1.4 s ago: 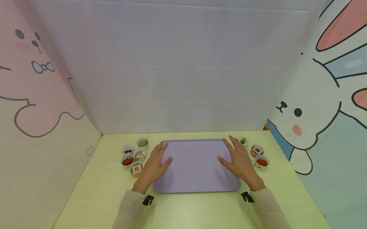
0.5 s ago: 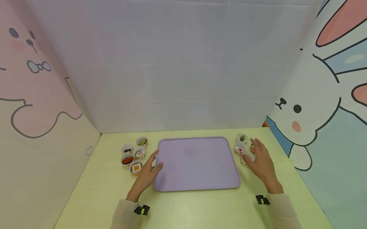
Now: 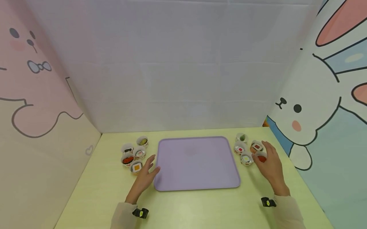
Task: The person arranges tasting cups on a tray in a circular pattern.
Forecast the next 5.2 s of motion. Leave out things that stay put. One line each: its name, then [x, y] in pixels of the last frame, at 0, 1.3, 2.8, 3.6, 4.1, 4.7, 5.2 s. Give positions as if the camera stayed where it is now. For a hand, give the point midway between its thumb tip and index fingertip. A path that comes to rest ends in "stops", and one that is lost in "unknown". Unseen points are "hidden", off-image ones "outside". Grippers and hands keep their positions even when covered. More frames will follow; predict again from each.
white cup with red roe sushi: [261, 158] [261, 158] [262, 160] [267, 156] [258, 147] [240, 141] [224, 138]
left hand: [156, 161] [155, 167] stops
right hand: [257, 148] [265, 154] [261, 158] [267, 154] [257, 144] [240, 139] [223, 136]

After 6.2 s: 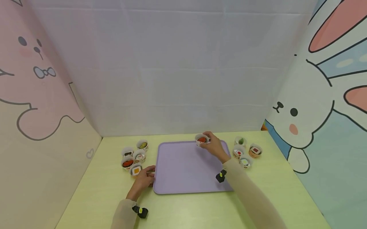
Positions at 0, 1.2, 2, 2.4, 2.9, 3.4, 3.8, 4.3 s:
white cup with red roe sushi: [202, 140] [192, 143] stops
right hand: [201, 139] [190, 141] [191, 141] [193, 136] [198, 132] [209, 133] [221, 135] [234, 141]

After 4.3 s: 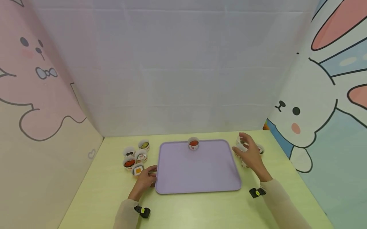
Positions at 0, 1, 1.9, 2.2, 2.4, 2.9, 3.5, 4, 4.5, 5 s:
white cup with pale green sushi: [247, 162] [247, 162] [248, 162] [248, 162] [248, 162] [248, 161] [249, 159] [247, 152] [241, 146] [232, 142]
right hand: [236, 141] [249, 154] [247, 158] [246, 159] [246, 159] [246, 159] [247, 157] [245, 151] [239, 143] [230, 140]

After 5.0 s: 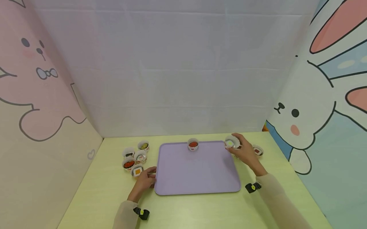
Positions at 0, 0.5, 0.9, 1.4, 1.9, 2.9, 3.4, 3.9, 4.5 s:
white cup with pale green sushi: [232, 143] [223, 141] [217, 140] [211, 141] [206, 145] [204, 147] stops
right hand: [229, 141] [220, 139] [215, 138] [209, 140] [204, 145] [202, 147] [201, 147] [202, 141] [207, 134]

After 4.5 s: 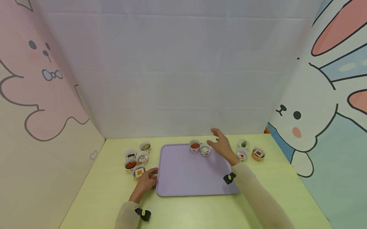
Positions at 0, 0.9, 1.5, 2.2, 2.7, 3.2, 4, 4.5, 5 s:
right hand: [208, 135] [227, 132] [245, 132] [261, 140] [263, 147] [261, 149] [257, 151] [258, 152] [262, 154]

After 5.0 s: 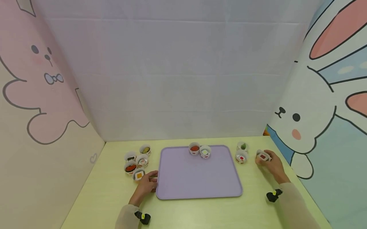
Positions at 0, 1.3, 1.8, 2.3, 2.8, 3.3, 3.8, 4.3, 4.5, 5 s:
orange cup with red-centered square sushi: [263, 156] [252, 149] [241, 151] [231, 154] [223, 157] [218, 160] [215, 161] [214, 159] stops
right hand: [262, 156] [249, 147] [239, 149] [228, 153] [220, 156] [215, 160] [212, 161] stops

